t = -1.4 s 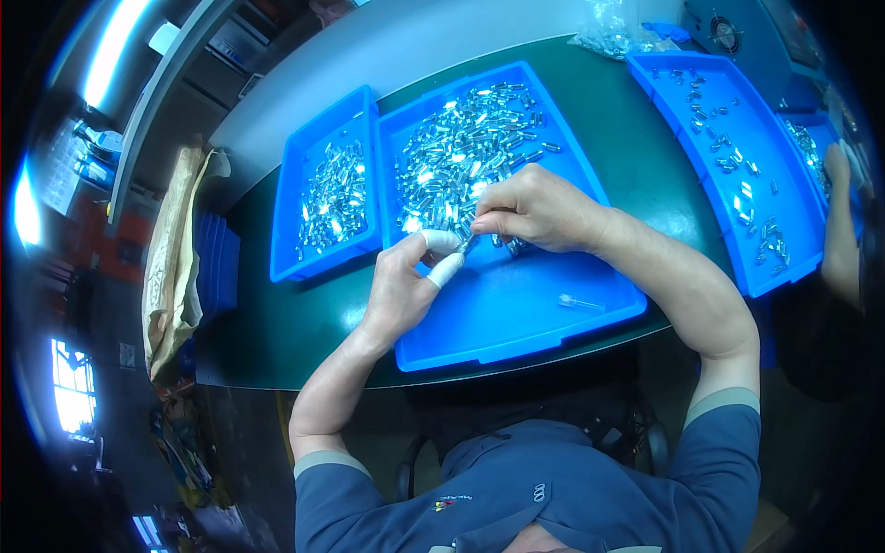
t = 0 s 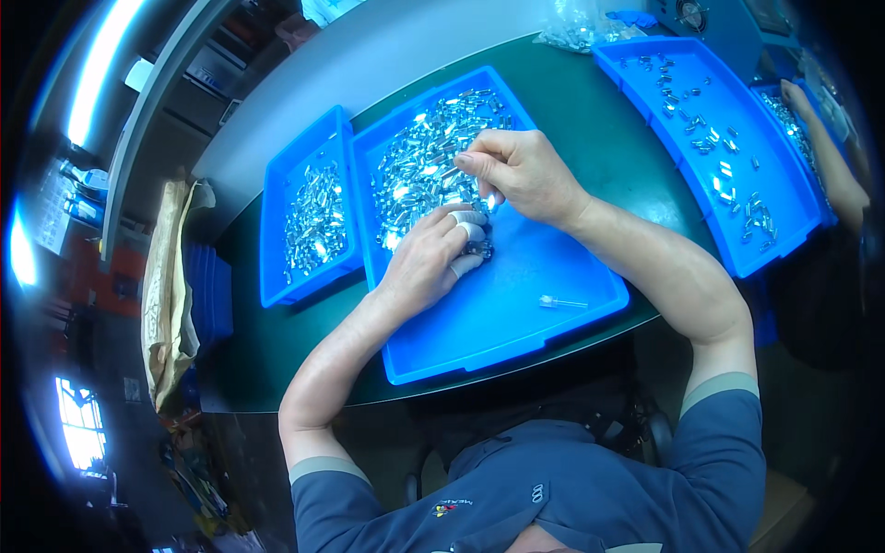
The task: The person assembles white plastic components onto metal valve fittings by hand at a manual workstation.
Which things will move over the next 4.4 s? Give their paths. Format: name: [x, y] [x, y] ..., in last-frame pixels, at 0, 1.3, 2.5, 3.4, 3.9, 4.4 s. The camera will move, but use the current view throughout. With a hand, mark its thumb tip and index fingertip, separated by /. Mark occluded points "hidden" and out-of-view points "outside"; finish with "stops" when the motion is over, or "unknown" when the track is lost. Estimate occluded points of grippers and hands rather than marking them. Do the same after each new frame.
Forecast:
thin metal rod tool: [458, 166] [459, 201] [461, 171] [454, 191] [459, 196] [450, 177]
left hand: [480, 261]/[483, 237] [460, 220]/[444, 205] [493, 237]/[488, 217] [451, 208]/[439, 194] [456, 210]/[445, 199] [381, 201]/[371, 189]
right hand: [458, 158]/[471, 177] [468, 194]/[478, 198] [463, 154]/[474, 166] [463, 182]/[479, 192] [467, 187]/[478, 186] [454, 167]/[475, 186]

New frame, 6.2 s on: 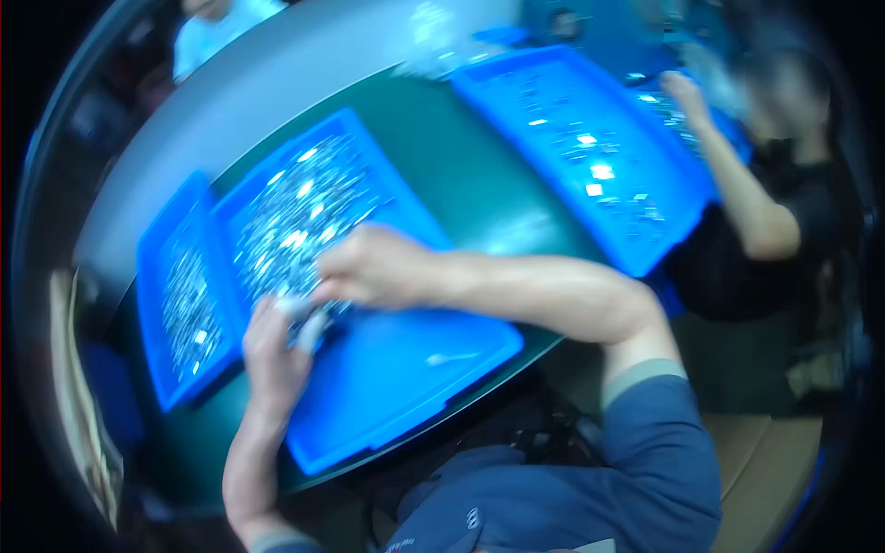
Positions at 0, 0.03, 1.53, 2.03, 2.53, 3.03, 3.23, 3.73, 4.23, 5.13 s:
thin metal rod tool: hidden hidden [316, 297] [313, 294] [312, 293] [313, 273] [309, 277] [310, 293] [314, 298] [307, 274]
left hand: [310, 327]/[299, 319] [318, 320]/[307, 311] [292, 297]/[291, 285] [309, 304]/[311, 285] [311, 310]/[308, 293] [287, 340]/[279, 315] [307, 339]/[303, 317] [293, 315]/[290, 298] [310, 319]/[304, 299] [247, 314]/[234, 294]
right hand: [313, 300]/[329, 287] [320, 294]/[334, 282] [322, 295]/[333, 288] [318, 284]/[331, 281] [314, 277]/[336, 287] [316, 259]/[333, 270] [313, 262]/[329, 273] [317, 281]/[334, 284] [317, 283]/[330, 286] [315, 260]/[334, 270]

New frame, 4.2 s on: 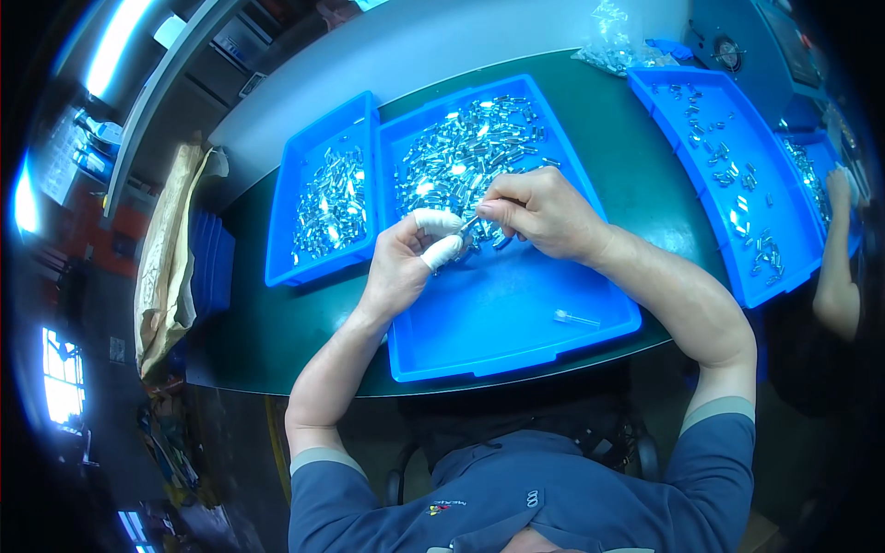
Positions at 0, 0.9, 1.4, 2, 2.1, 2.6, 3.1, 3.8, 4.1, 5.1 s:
thin metal rod tool: [472, 221] [473, 198] [472, 215] [466, 219] [467, 221] [468, 221] [474, 206] [476, 357] [792, 435] outside
left hand: [457, 242]/[456, 222] [396, 218]/[392, 196] [445, 245]/[441, 232] [441, 234]/[438, 216] [444, 237]/[440, 217] [455, 239]/[454, 221] [388, 199]/[381, 185] [469, 373]/[479, 372] [759, 449]/[756, 454] outside
right hand: [480, 208]/[489, 217] [485, 188]/[497, 204] [479, 205]/[495, 214] [478, 208]/[489, 217] [477, 209]/[488, 217] [473, 214]/[488, 217] [479, 194]/[496, 219] [356, 399]/[348, 369] unknown

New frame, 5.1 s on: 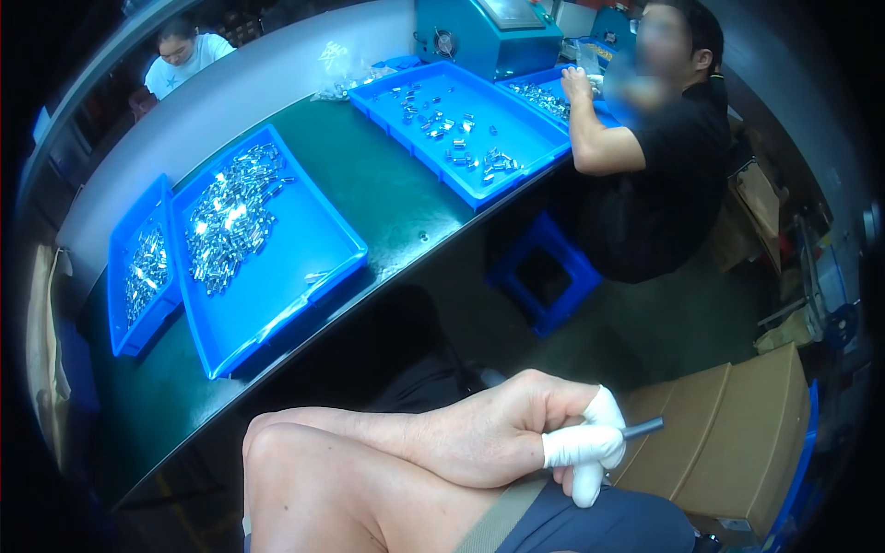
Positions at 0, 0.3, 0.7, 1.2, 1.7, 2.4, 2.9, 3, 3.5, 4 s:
thin metal rod tool: [642, 429] [634, 422] [634, 425] [625, 416] [617, 404] [613, 405] [608, 397] [603, 395] [599, 395] hidden
left hand: [605, 443]/[620, 456] [612, 431]/[607, 457] [597, 437]/[611, 453] [600, 423]/[597, 452] [594, 413]/[591, 446] [586, 409]/[586, 441] [586, 408]/[586, 438] [581, 406]/[583, 436] [576, 397]/[579, 428] [503, 382]/[509, 392]

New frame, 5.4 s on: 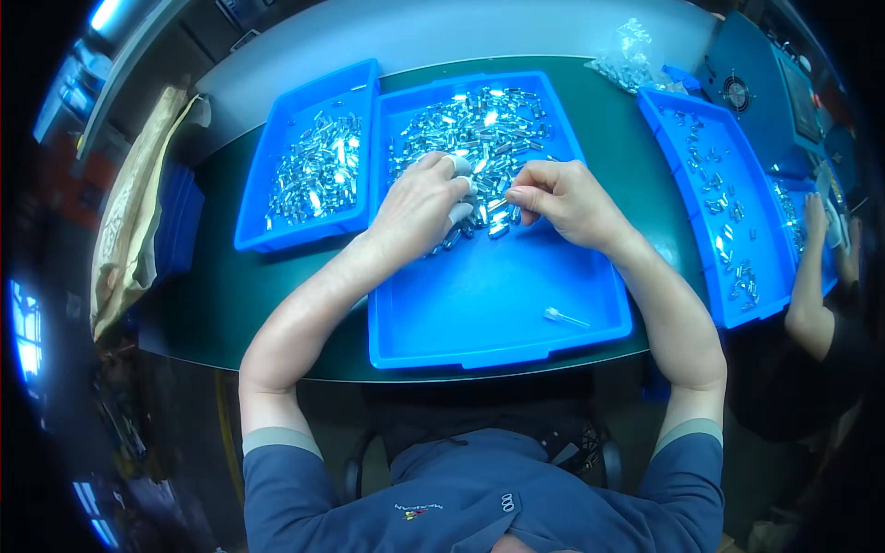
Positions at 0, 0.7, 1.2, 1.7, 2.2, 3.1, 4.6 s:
thin metal rod tool: [501, 206] [487, 179] [491, 181] [488, 176] [483, 189] [475, 202] [476, 201]
left hand: [463, 209]/[466, 193] [468, 199]/[466, 184] [471, 202]/[470, 185] [450, 187]/[450, 172] [420, 247]/[430, 226] [448, 202]/[446, 188] [432, 223]/[433, 206]
right hand: [511, 191]/[513, 200] [500, 165]/[507, 172] [506, 173]/[518, 180] [499, 168]/[512, 186] [496, 181]/[510, 187] [490, 199]/[500, 196] [485, 194]/[498, 193]

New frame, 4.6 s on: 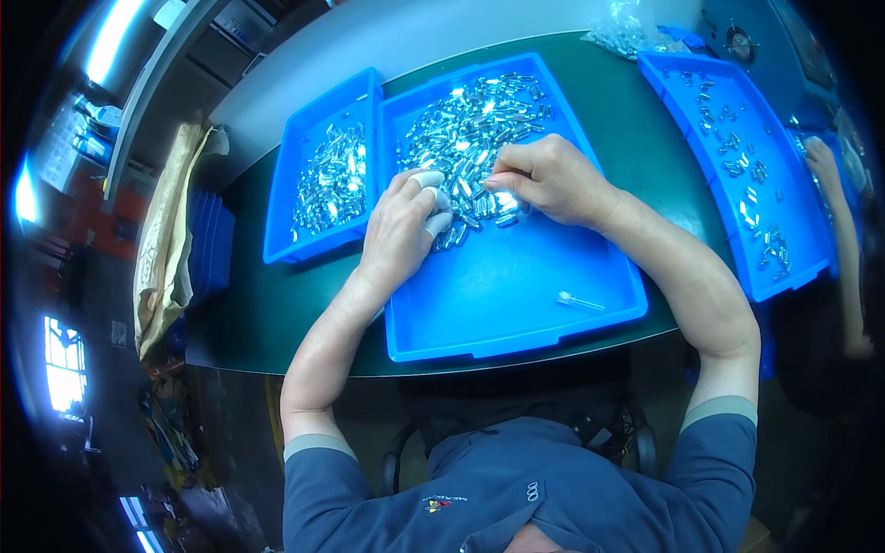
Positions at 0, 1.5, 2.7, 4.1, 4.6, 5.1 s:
thin metal rod tool: [480, 192] [476, 185] [475, 202] [478, 170] [482, 170] [481, 161]
left hand: [445, 218]/[443, 202] [378, 177]/[367, 165] [471, 224]/[466, 205] [455, 183]/[458, 167] [463, 187]/[465, 170] [453, 186]/[453, 170]
right hand: [486, 184]/[502, 181] [486, 174]/[504, 176] [483, 194]/[500, 191] [490, 163]/[504, 164] [492, 157]/[505, 166] [488, 155]/[510, 171]

